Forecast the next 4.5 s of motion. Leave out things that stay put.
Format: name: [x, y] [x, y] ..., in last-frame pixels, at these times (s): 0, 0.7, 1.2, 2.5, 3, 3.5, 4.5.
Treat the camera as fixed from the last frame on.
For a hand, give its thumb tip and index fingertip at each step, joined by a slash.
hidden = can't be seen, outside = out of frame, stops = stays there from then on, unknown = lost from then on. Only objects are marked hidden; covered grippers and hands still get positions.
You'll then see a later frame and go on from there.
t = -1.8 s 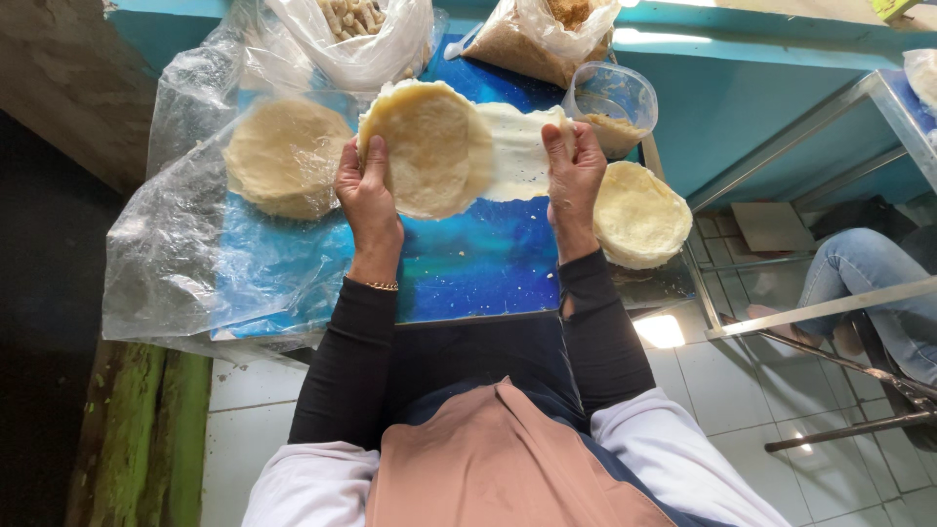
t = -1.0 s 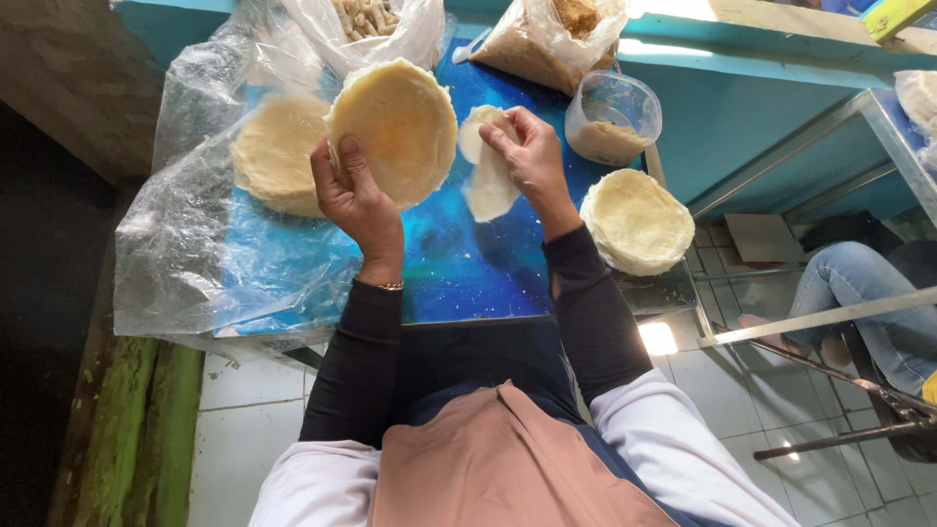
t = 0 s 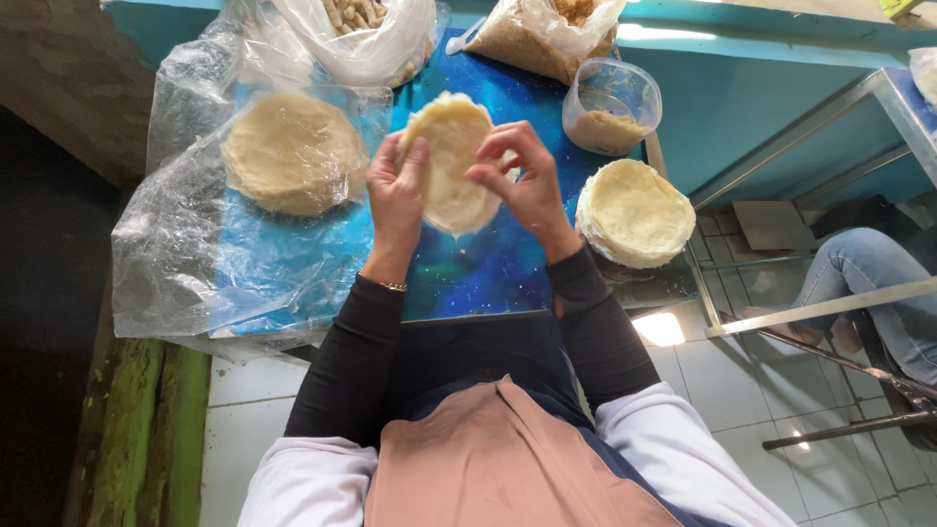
stack of round pastry wrappers: [451, 162] [477, 183] [479, 184] [477, 174] [473, 191] [454, 161] [359, 144]
thin round pastry wrapper: hidden hidden hidden hidden [492, 192] [509, 156] [465, 143]
left hand: [421, 142]/[426, 132] [443, 161]/[448, 159] [455, 167]/[454, 172] [472, 183]/[462, 157] [461, 168]/[472, 157] [416, 149]/[423, 136] [308, 152]/[308, 136]
right hand: [471, 173]/[487, 159] [461, 195]/[473, 182] [483, 179]/[486, 175] [487, 157]/[498, 145] [488, 155]/[500, 156] [539, 131]/[546, 138] [486, 90]/[486, 94]

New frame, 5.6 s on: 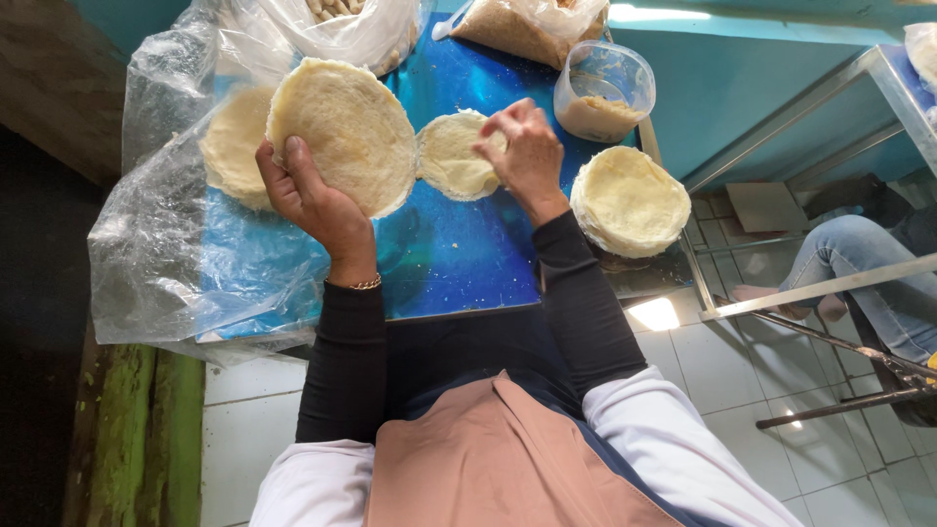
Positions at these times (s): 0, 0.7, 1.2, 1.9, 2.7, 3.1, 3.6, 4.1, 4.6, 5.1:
stack of round pastry wrappers: [343, 138] [342, 138] [344, 138] [388, 144] [436, 142] [432, 142] [432, 146] [448, 137] [434, 137] [428, 133]
thin round pastry wrapper: hidden hidden hidden hidden hidden hidden [444, 149] [464, 148] [474, 141] [493, 126]
left hand: [288, 145]/[286, 126] [292, 144]/[283, 125] [292, 143]/[288, 126] [342, 129]/[338, 113] [388, 128]/[428, 111] [382, 127]/[432, 112] [433, 169]/[436, 143] [453, 169]/[448, 145] [435, 153]/[438, 133] [410, 144]/[407, 119]
right hand: [473, 148]/[487, 138] [448, 163]/[453, 160] [439, 175]/[440, 173] [455, 139]/[449, 131] [448, 149]/[464, 127] [431, 197]/[442, 175] [462, 138]/[464, 143] [431, 159]/[457, 132] [491, 107]/[503, 108] [526, 92]/[538, 100]

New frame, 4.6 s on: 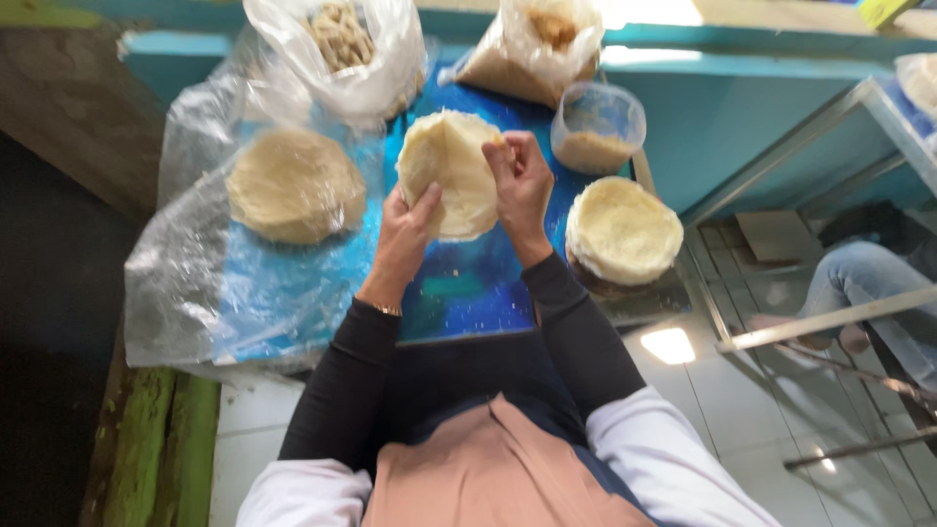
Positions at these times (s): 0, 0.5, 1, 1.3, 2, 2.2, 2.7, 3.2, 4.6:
stack of round pastry wrappers: [436, 173] [431, 169] [395, 167] [376, 156] [364, 156] [364, 154] [365, 154] [377, 155] [435, 179]
thin round pastry wrapper: [471, 176] [487, 162] [465, 162] [488, 168] [444, 189] [455, 192] stops
left hand: [437, 187]/[440, 169] [415, 180]/[412, 157] [372, 173]/[361, 150] [354, 169]/[334, 146] [347, 171]/[319, 148] [348, 170]/[321, 147] [348, 169]/[320, 145] [359, 168]/[339, 144] [410, 169]/[434, 156]
right hand: [488, 145]/[500, 146] [521, 132]/[532, 138] [564, 126]/[561, 127] [532, 123]/[532, 119] [493, 171]/[498, 166] [492, 178]/[502, 157] [456, 209]/[460, 206] [460, 199]/[468, 197] [436, 222]/[444, 209]

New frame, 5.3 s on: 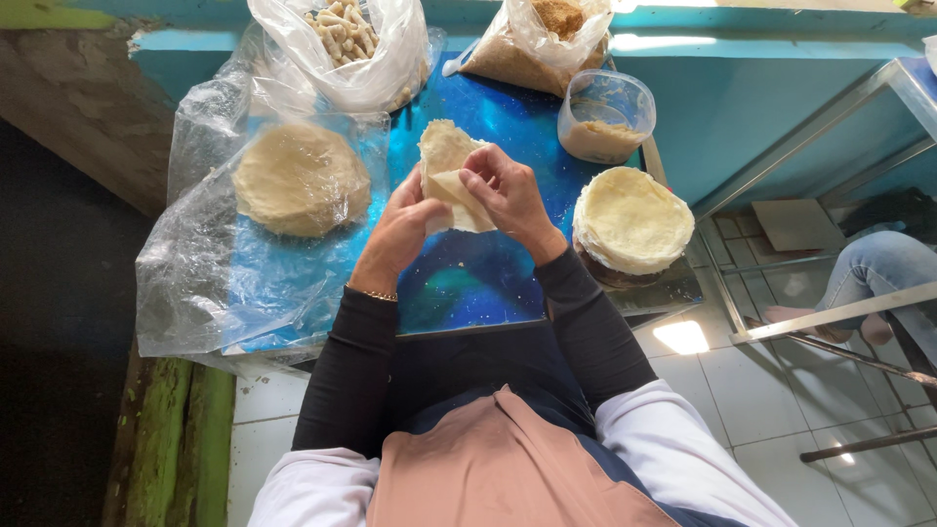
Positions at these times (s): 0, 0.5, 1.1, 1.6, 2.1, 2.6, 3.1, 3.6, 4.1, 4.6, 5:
stack of round pastry wrappers: [448, 168] [457, 170] [448, 170] [412, 156] [368, 142] [368, 143] [430, 162] [436, 168] [449, 162] [455, 170] [457, 175]
thin round pastry wrapper: [458, 193] [466, 191] [476, 174] [513, 135] [458, 156] [461, 181] [476, 184] stops
left hand: [445, 203]/[450, 154] [453, 194]/[447, 152] [446, 188]/[442, 150] [385, 167]/[372, 134] [352, 165]/[320, 135] [353, 164]/[321, 133] [413, 170]/[406, 138] [411, 179]/[426, 136] [429, 171]/[437, 138] [434, 175]/[442, 143] [435, 174]/[443, 145]
right hand: [463, 175]/[470, 169] [455, 175]/[463, 168] [489, 141]/[502, 141] [560, 109]/[572, 118] [501, 106]/[502, 107] [491, 153]/[500, 146] [497, 132]/[501, 126] [447, 202]/[448, 187] [436, 182]/[447, 168] [457, 165]/[455, 167] [446, 184]/[447, 178]

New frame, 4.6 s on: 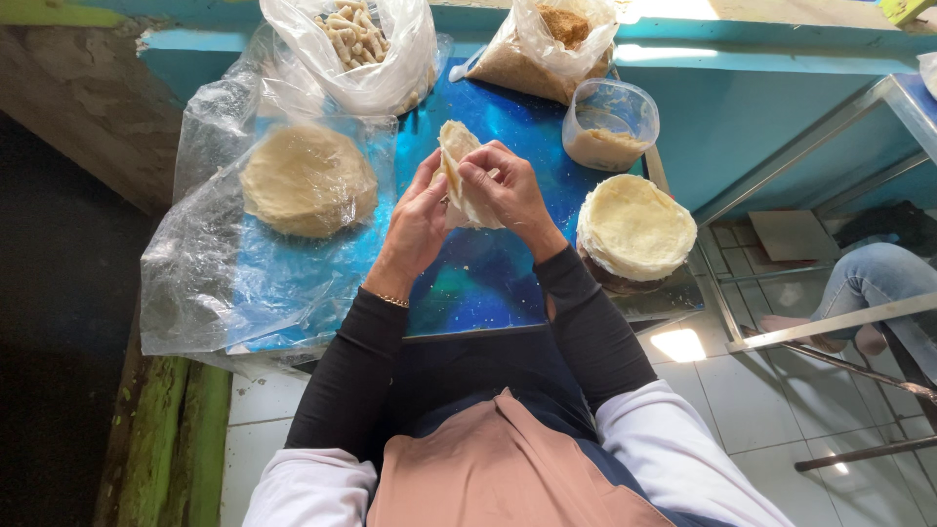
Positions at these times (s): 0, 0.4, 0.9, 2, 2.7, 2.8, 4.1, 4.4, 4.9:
stack of round pastry wrappers: [463, 174] [465, 179] [468, 183] [466, 187] [458, 179] [458, 176] [443, 182] [457, 179] [439, 167]
thin round pastry wrapper: hidden hidden hidden hidden hidden hidden [462, 185] [465, 185] [489, 181]
left hand: [442, 178]/[450, 147] [443, 177]/[451, 149] [441, 180]/[446, 152] [438, 178]/[446, 159] [430, 172]/[434, 152] [427, 174]/[432, 157] [436, 171]/[431, 150] [453, 185]/[445, 163] [408, 166]/[399, 151]
right hand: [464, 169]/[462, 171] [454, 187]/[454, 182] [465, 179]/[465, 179] [464, 178]/[466, 181] [466, 170]/[477, 171] [466, 174]/[474, 172] [473, 171]/[474, 154] [445, 177]/[472, 161] [501, 138]/[507, 135]

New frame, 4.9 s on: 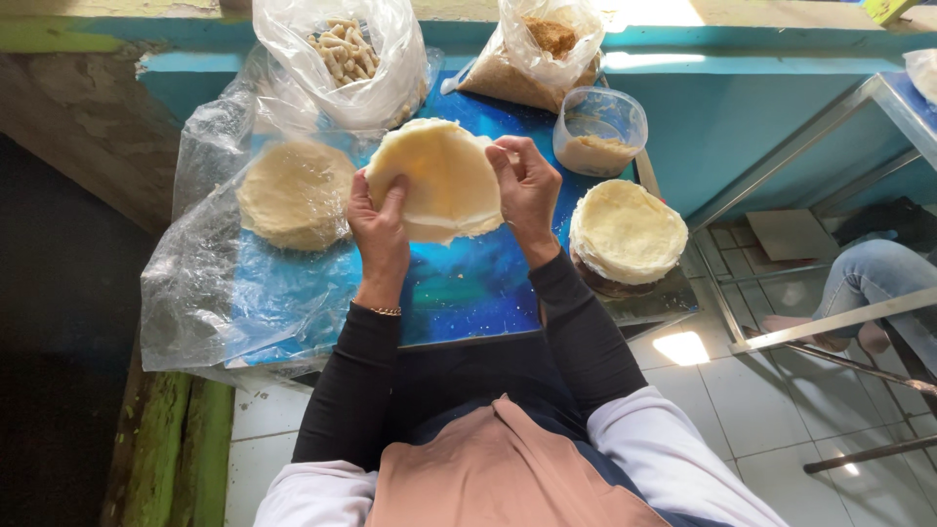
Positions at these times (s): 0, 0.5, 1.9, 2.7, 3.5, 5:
stack of round pastry wrappers: [430, 179] [389, 168] [367, 170] [376, 170] [460, 172] [432, 180]
thin round pastry wrapper: [480, 190] [484, 174] [465, 193] [464, 203] stops
left hand: [400, 178]/[391, 164] [358, 172]/[340, 159] [344, 175]/[324, 164] [357, 176]/[339, 165] [415, 181]/[445, 165] [431, 197]/[436, 166]
right hand: [491, 148]/[497, 145] [530, 132]/[530, 134] [488, 162]/[493, 165] [488, 171]/[493, 166] [492, 141]/[493, 129] [441, 200]/[447, 193]

